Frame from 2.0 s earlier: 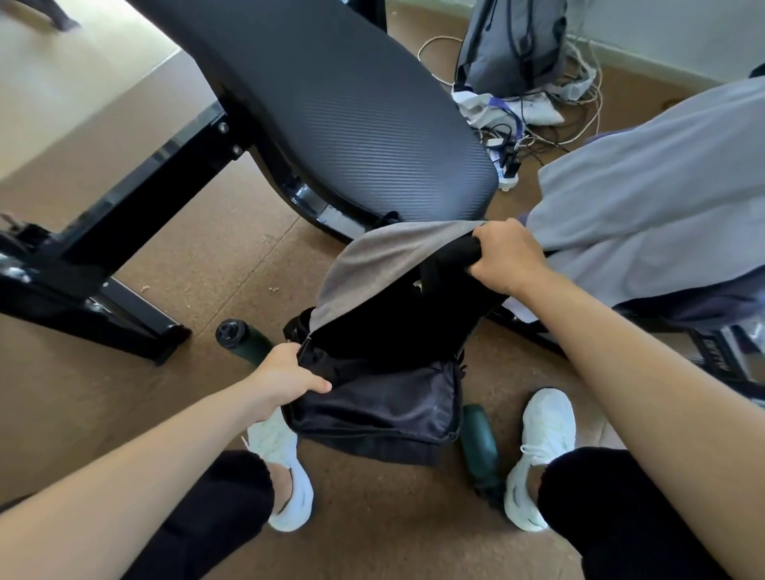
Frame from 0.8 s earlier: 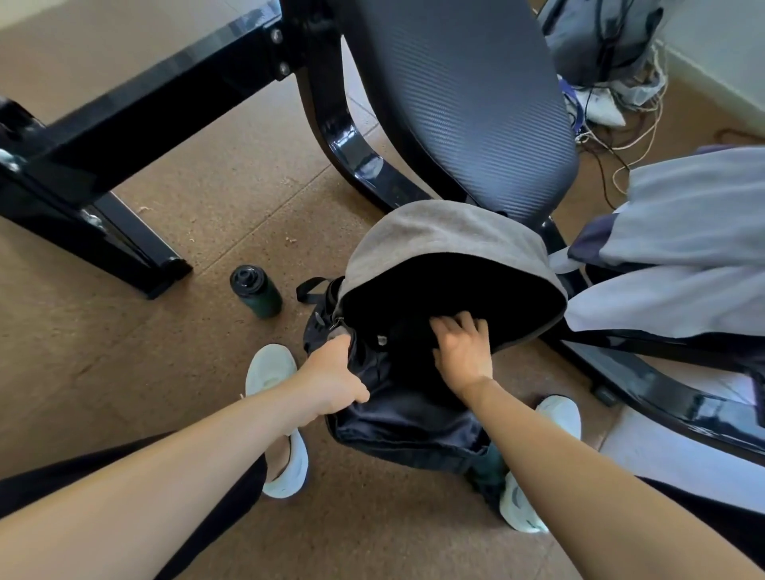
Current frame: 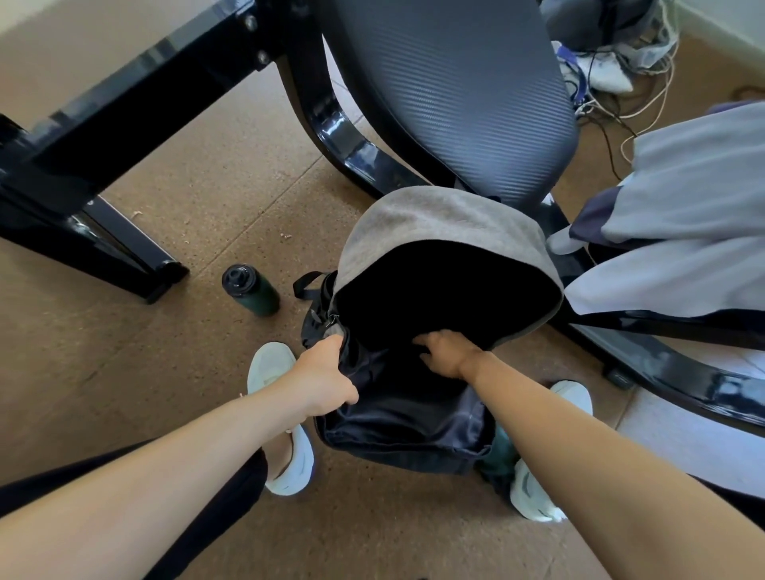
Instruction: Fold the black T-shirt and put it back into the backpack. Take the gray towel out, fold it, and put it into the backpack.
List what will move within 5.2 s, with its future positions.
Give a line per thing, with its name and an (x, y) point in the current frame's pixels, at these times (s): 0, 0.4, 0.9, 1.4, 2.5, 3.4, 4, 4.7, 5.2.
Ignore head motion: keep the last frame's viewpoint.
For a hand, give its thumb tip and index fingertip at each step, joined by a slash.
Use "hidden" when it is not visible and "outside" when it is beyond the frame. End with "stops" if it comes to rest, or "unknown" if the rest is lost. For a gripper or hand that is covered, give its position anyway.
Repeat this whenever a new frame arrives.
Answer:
black and gray backpack: (412, 325) (426, 319) (476, 305) (512, 306) (536, 341) stops
gray towel: (693, 177) (693, 177) (693, 177) (693, 177) outside (450, 171) (382, 341) (407, 366) (419, 381)
left hand: (350, 392)/(337, 329) (364, 363)/(355, 312) (390, 301)/(387, 279) (442, 325)/(424, 277) outside unknown
right hand: (423, 357)/(412, 340) (501, 307)/(532, 280) (626, 185)/(603, 200) (602, 282)/(599, 239) outside outside outside/(622, 460) (559, 543)/(624, 555) (590, 571)/outside

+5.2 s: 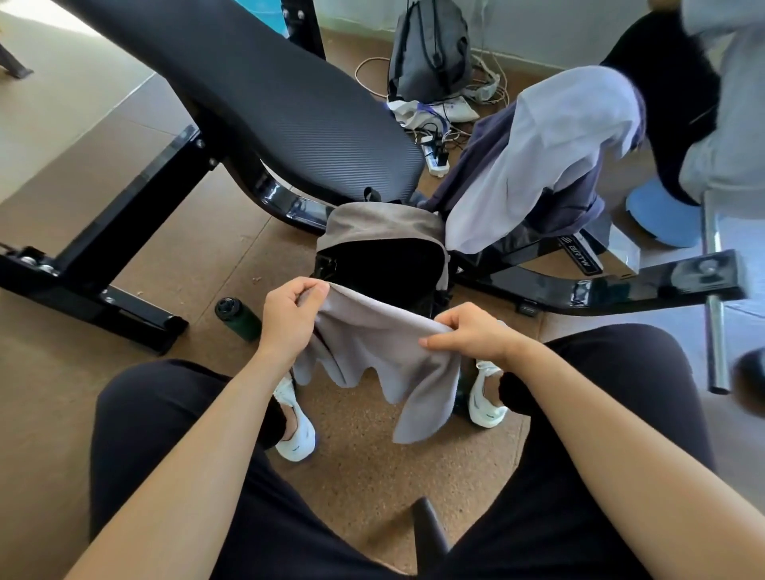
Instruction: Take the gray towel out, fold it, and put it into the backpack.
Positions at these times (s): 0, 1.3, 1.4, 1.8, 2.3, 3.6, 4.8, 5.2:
gray towel: (380, 353) (396, 312) (393, 313) (386, 290) (387, 300) (413, 320) (392, 277) (411, 270)
left hand: (321, 285)/(330, 289) (368, 274)/(380, 280) (379, 276)/(389, 279) (385, 280)/(383, 259) (386, 282)/(389, 266) (367, 343)/(358, 327) (315, 273)/(332, 261) (351, 286)/(354, 282)
right hand: (422, 345)/(448, 349) (413, 276)/(406, 284) (395, 283)/(384, 277) (391, 299)/(373, 259) (391, 280)/(383, 266) (422, 257)/(416, 259) (471, 245)/(465, 224) (484, 220)/(483, 228)

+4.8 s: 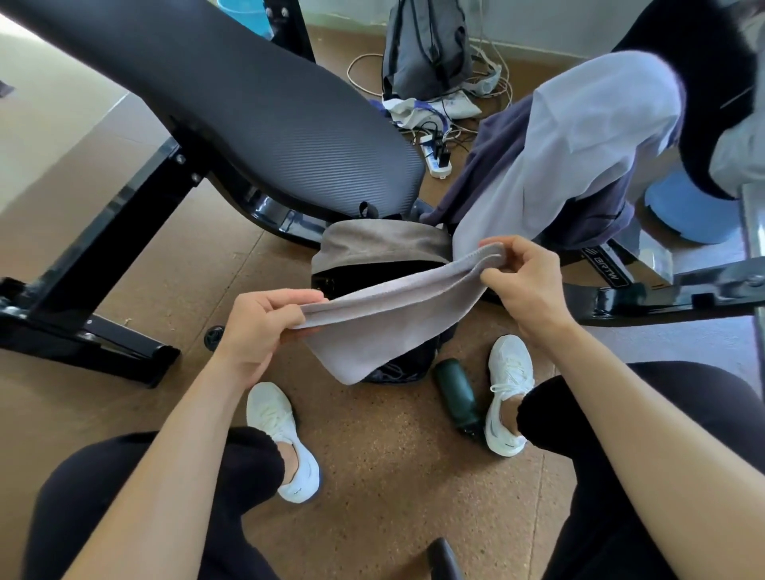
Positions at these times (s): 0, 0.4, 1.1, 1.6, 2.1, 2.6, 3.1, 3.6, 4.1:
gray towel: (394, 313) (417, 304) (409, 316) (389, 344) (390, 326) (401, 343) (380, 358) (434, 313) (435, 299)
left hand: (303, 314)/(322, 299) (346, 327)/(350, 322) (365, 309)/(357, 322) (380, 312)/(393, 318) (348, 318)/(350, 308) (382, 323)/(380, 308) (393, 332)/(390, 321) (400, 386)/(401, 373) (366, 326)/(364, 319)
right hand: (486, 273)/(478, 248) (500, 242)/(499, 251) (443, 270)/(450, 282) (387, 342)/(389, 323) (405, 313)/(405, 311) (433, 303)/(433, 300) (388, 340)/(397, 330) (468, 244)/(467, 253) (529, 230)/(537, 257)

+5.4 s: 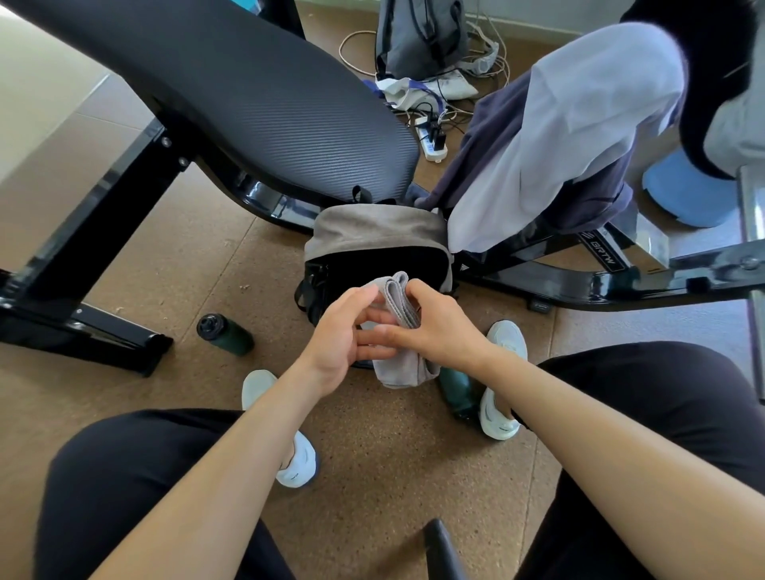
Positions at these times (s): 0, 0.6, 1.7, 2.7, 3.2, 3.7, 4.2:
black and gray backpack: (374, 261) (374, 261) (374, 261) (371, 260) (379, 249) (378, 241) (378, 249)
gray towel: (403, 335) (394, 299) (412, 310) (394, 298) (376, 281) stops
left hand: (374, 290)/(392, 302) (362, 285)/(383, 285) (402, 326)/(406, 294) (377, 311)/(399, 292) (385, 314)/(390, 294) (394, 294)/(388, 277) (394, 295)/(389, 274)
right hand: (374, 328)/(401, 314) (420, 268)/(413, 268) (407, 280)/(397, 288) (420, 229)/(417, 223) (422, 209)/(416, 214) (421, 207)/(417, 207) (420, 218)/(405, 210)

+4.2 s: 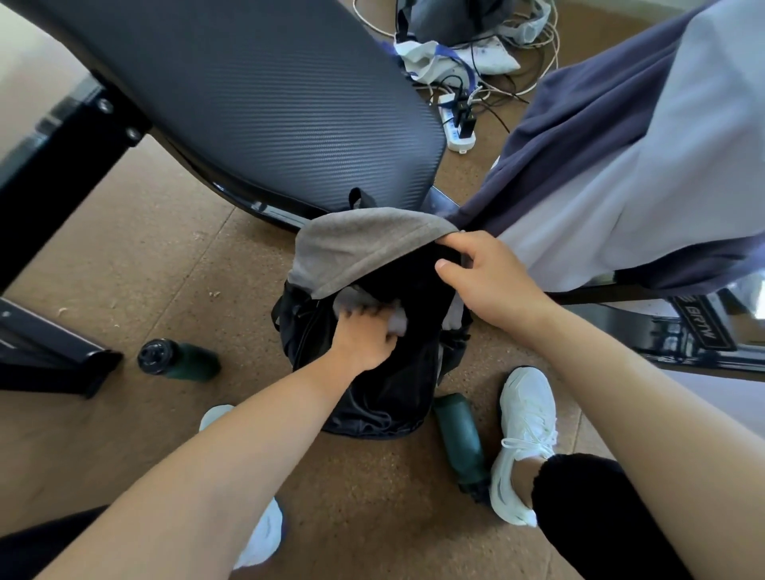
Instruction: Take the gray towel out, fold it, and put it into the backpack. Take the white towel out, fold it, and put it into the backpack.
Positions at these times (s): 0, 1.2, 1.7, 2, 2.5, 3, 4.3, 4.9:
black and gray backpack: (373, 313) (337, 427) stops
white towel: (663, 167) (742, 110) (638, 184) (486, 319) outside (327, 523) (383, 524) (462, 399)
left hand: (394, 336)/(390, 305) outside (608, 140)/(617, 130) (565, 291)/(564, 263) outside/(367, 555) (341, 501)/(336, 497) (361, 565)/(374, 532) (324, 460)/(316, 467)
right hand: (442, 259)/(419, 243) outside outside (618, 272)/(640, 260) outside outside/(361, 535) (360, 563)/(371, 506) (480, 398)/(488, 386)

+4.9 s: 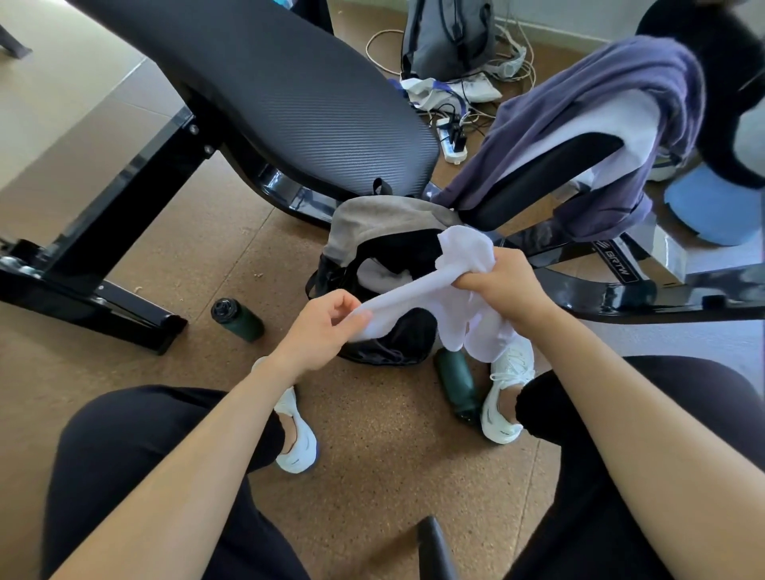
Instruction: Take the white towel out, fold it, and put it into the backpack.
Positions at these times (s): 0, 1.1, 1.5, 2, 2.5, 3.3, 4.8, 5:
white towel: (448, 293) (400, 340) (402, 351) (403, 347) (422, 338) (448, 318) (401, 297) (392, 277)
left hand: (367, 313)/(362, 321) (379, 300)/(396, 305) (378, 301)/(398, 305) (384, 306)/(411, 311) (375, 312)/(383, 306) (384, 411)/(390, 401) (309, 275)/(304, 262) (306, 258)/(311, 263)
right hand: (456, 278)/(462, 275) (416, 314)/(381, 288) (421, 319)/(376, 291) (393, 329)/(392, 310) (428, 298)/(424, 298) (475, 245)/(470, 247) (500, 233)/(498, 234) (505, 228)/(504, 234)

